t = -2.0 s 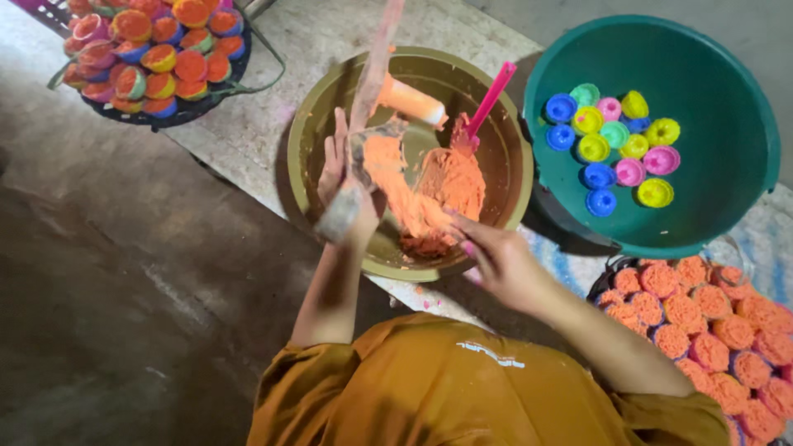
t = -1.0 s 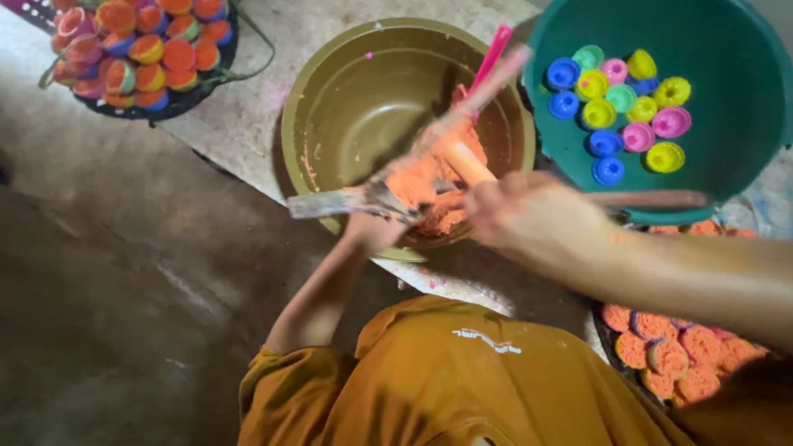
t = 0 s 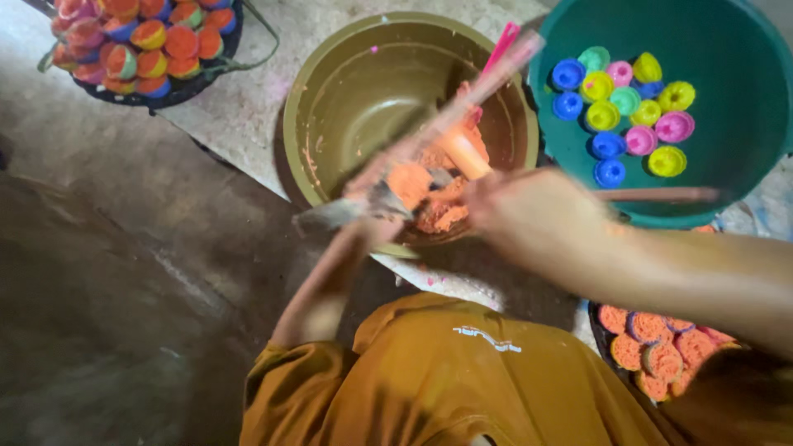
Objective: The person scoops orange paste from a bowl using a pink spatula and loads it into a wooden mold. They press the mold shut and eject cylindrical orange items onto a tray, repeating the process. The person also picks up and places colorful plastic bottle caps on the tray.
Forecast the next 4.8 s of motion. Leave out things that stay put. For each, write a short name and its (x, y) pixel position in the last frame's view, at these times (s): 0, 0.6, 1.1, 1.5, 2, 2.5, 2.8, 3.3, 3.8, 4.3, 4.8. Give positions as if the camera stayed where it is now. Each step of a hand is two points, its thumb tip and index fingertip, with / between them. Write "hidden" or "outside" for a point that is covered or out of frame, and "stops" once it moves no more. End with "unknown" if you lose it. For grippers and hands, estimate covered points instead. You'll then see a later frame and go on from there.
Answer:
wooden press mold with brass tube: (387, 188) (367, 166) (388, 167) (348, 133) (354, 118) (327, 104) (495, 169) outside outside outside outside
wooden stick spatula: (589, 195) (580, 180) (523, 181) (406, 168) (415, 178) (475, 133) (578, 124) (555, 178) stops
left hand: (413, 185)/(409, 149) (389, 167)/(368, 121) (374, 160)/(370, 119) (363, 156)/(348, 120) (360, 139)/(342, 101) (372, 135)/(360, 109) (466, 233)/(485, 224) (743, 383)/(762, 347) outside outside outside
right hand: (501, 214)/(500, 199) (523, 193)/(507, 180) (454, 198)/(453, 186) (438, 208)/(419, 161) (444, 204)/(429, 179) (494, 172)/(491, 146) (633, 172)/(642, 82) outside outside outside outside

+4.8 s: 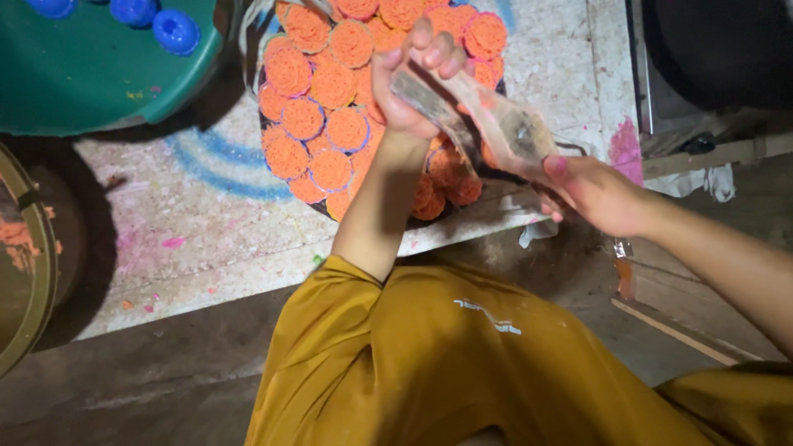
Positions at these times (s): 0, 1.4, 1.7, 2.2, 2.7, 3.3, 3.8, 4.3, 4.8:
wooden press mold with brass tube: (498, 131) (565, 66) (534, 120) (454, 126) stops
yellow plastic cap: outside outside outside outside outside outside outside (259, 82) (206, 103)
mint green plastic cap: outside outside outside outside outside (127, 26) (242, 6) (310, 122) (238, 133)
blue plastic cap: outside outside outside outside outside outside outside (302, 101) (294, 142)
yellow plastic cap with pink residue: outside outside outside outside outside (79, 56) outside (38, 90) (228, 215)
yellow plastic cap: (106, 4) (106, 4) (106, 4) (106, 4) (106, 4) (106, 4) (38, 74) (161, 140) (288, 224)
mint green plastic cap: outside outside outside outside outside hidden hidden (124, 61) hidden
left hand: (391, 51)/(412, 47) (375, 218)/(378, 167) (244, 280)/(227, 236) outside outside (43, 83)/outside outside (48, 138)/outside (245, 237)/(212, 189)
right hand: (545, 164)/(508, 177) (557, 98)/(584, 95) (528, 118)/(592, 95) (174, 143)/(132, 126) outside (59, 9)/outside outside (320, 111)/(318, 90) (292, 114)/(299, 93)

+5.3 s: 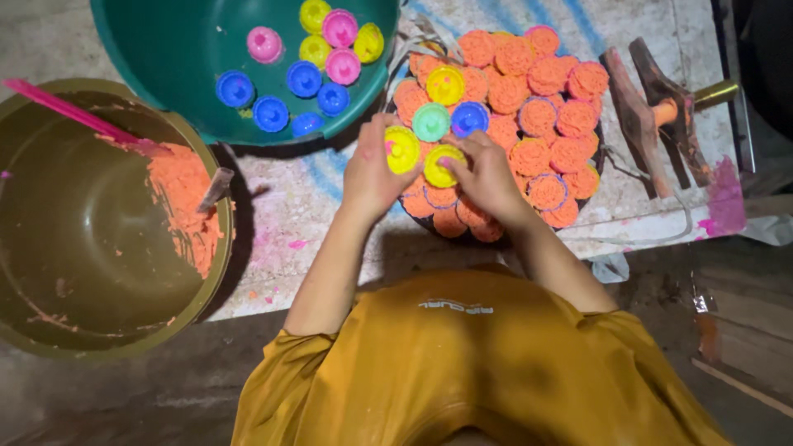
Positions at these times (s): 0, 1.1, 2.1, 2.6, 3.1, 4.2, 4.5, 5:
yellow plastic cap with pink residue: (399, 149) (525, 166) (514, 131) (514, 131) (514, 131) (485, 178) (485, 187) (497, 195)
mint green plastic cap: hidden (485, 152) (486, 157) (455, 161) (455, 163) hidden hidden hidden
mint green plastic cap: hidden (503, 187) (510, 184) hidden hidden (541, 273) stops
left hand: (422, 167)/(398, 124) (481, 171)/(488, 141) (483, 151)/(481, 136) (440, 151)/(465, 133) (447, 159)/(468, 137) (465, 154)/(497, 149) (468, 167)/(495, 161) (481, 166)/(512, 170)
right hand: (441, 161)/(445, 134) (537, 156)/(533, 148) (531, 174)/(533, 168) (469, 176)/(468, 157) (454, 179)/(460, 167) (495, 176)/(498, 163) (470, 194)/(473, 183) (589, 201)/(579, 189)

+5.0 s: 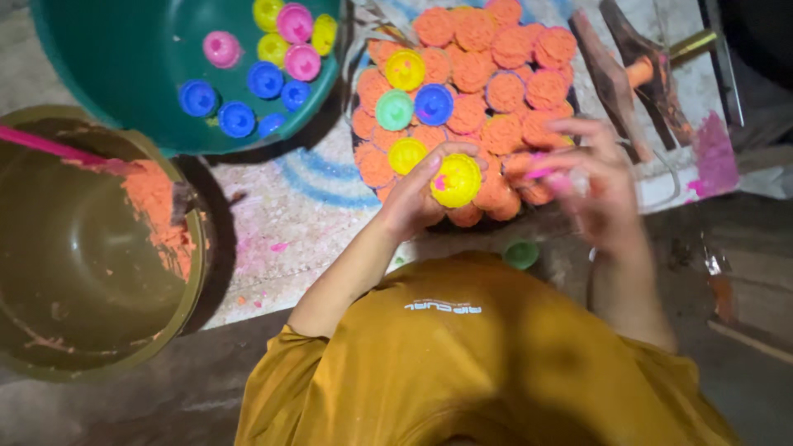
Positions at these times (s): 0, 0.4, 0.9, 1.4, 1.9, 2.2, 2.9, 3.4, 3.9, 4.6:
yellow plastic cap with pink residue: (455, 181) (480, 198) (457, 165) (484, 164) (486, 145) (459, 136) stops
pink plastic cap: (302, 62) (302, 62) (302, 62) (302, 62) (302, 62) (302, 62) (302, 81) (239, 6) (408, 44) (389, 17)
pink plastic cap: (295, 22) (295, 22) (295, 22) (295, 22) (295, 22) (295, 22) outside outside outside (490, 7)
yellow plastic cap: (323, 33) (323, 33) (323, 33) (323, 33) (323, 33) (323, 33) (302, 15) outside (445, 49) (431, 24)
blue plastic cap: (265, 79) (265, 79) (265, 79) (265, 79) (265, 79) (265, 79) hidden hidden (374, 9) (426, 59)
left hand: (435, 151)/(471, 150) (467, 165)/(495, 169) (445, 151)/(465, 138) (478, 163)/(491, 138) (439, 164)/(438, 154) (445, 161)/(442, 162) (286, 105)/(230, 70) (260, 93)/(245, 72) (369, 22)/outside (423, 68)/(422, 35)
right hand: (545, 177)/(535, 165) (469, 204)/(470, 200) (622, 180)/(638, 172) (505, 151)/(502, 139) (503, 134)/(518, 143) (450, 103)/(449, 102) (286, 65)/(278, 39) (253, 10)/outside (442, 42)/(422, 18) (487, 23)/outside

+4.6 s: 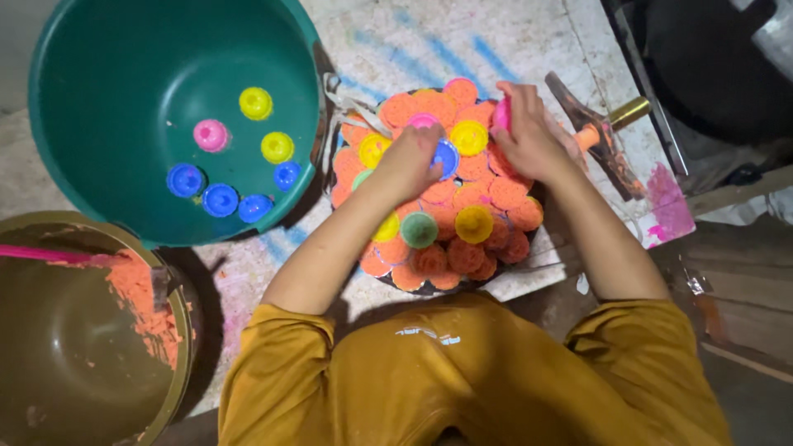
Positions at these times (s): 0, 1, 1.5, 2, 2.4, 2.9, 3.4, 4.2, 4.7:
pink plastic cap: (502, 116) (481, 145) stops
blue plastic cap: (186, 181) (204, 196) (166, 188) (43, 161) (295, 181) (440, 192) (398, 162) (390, 76) (415, 82)
dark green plastic cap: hidden hidden hidden (118, 140) (230, 154) (341, 168) (429, 179) stops
pink plastic cap: (209, 135) (209, 135) (298, 146) (403, 160) (502, 172) (497, 183) stops
yellow plastic cap: (276, 147) (285, 167) hidden hidden hidden (482, 142) stops
mint green plastic cap: hidden hidden hidden hidden (512, 159) (508, 170) (467, 102) hidden hidden
left hand: (439, 165)/(438, 136) (216, 179)/(202, 164) (231, 209)/(222, 190) (161, 178)/(142, 120) (427, 215)/(430, 167) (442, 212)/(441, 165) (422, 183)/(406, 136) (422, 113)/(390, 41) (382, 59)/(380, 58)
right hand: (499, 128)/(503, 84) (287, 181)/(268, 156) (217, 172)/(189, 150) unknown

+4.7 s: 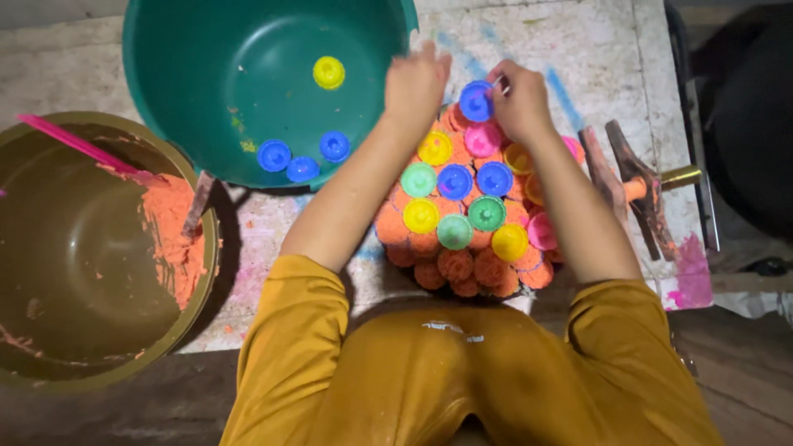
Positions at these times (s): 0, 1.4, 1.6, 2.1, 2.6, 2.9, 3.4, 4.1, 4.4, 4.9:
wooden press mold with brass tube: (629, 190) (663, 168) (637, 178) (529, 209) (502, 195) (502, 197) (510, 191) (535, 174) (553, 172) (247, 421)
blue plastic cap: (478, 102) (424, 91) stops
left hand: (438, 68)/(436, 66) (405, 204)/(410, 177) (433, 146)/(469, 111) (461, 111)/(498, 131) (446, 97)/(481, 124) (439, 103)/(477, 128) (454, 90)/(484, 114) (480, 97)/(531, 124) (480, 207)/(486, 174) (312, 325)/(307, 293)
right hand: (494, 87)/(491, 80) (629, 217)/(685, 188) (650, 264)/(620, 222) (608, 246)/(560, 267) (561, 245)/(547, 247) (563, 241)/(555, 272) (564, 230)/(559, 260) (588, 230)/(574, 241) (594, 235)/(586, 236) (352, 402)/(354, 329)

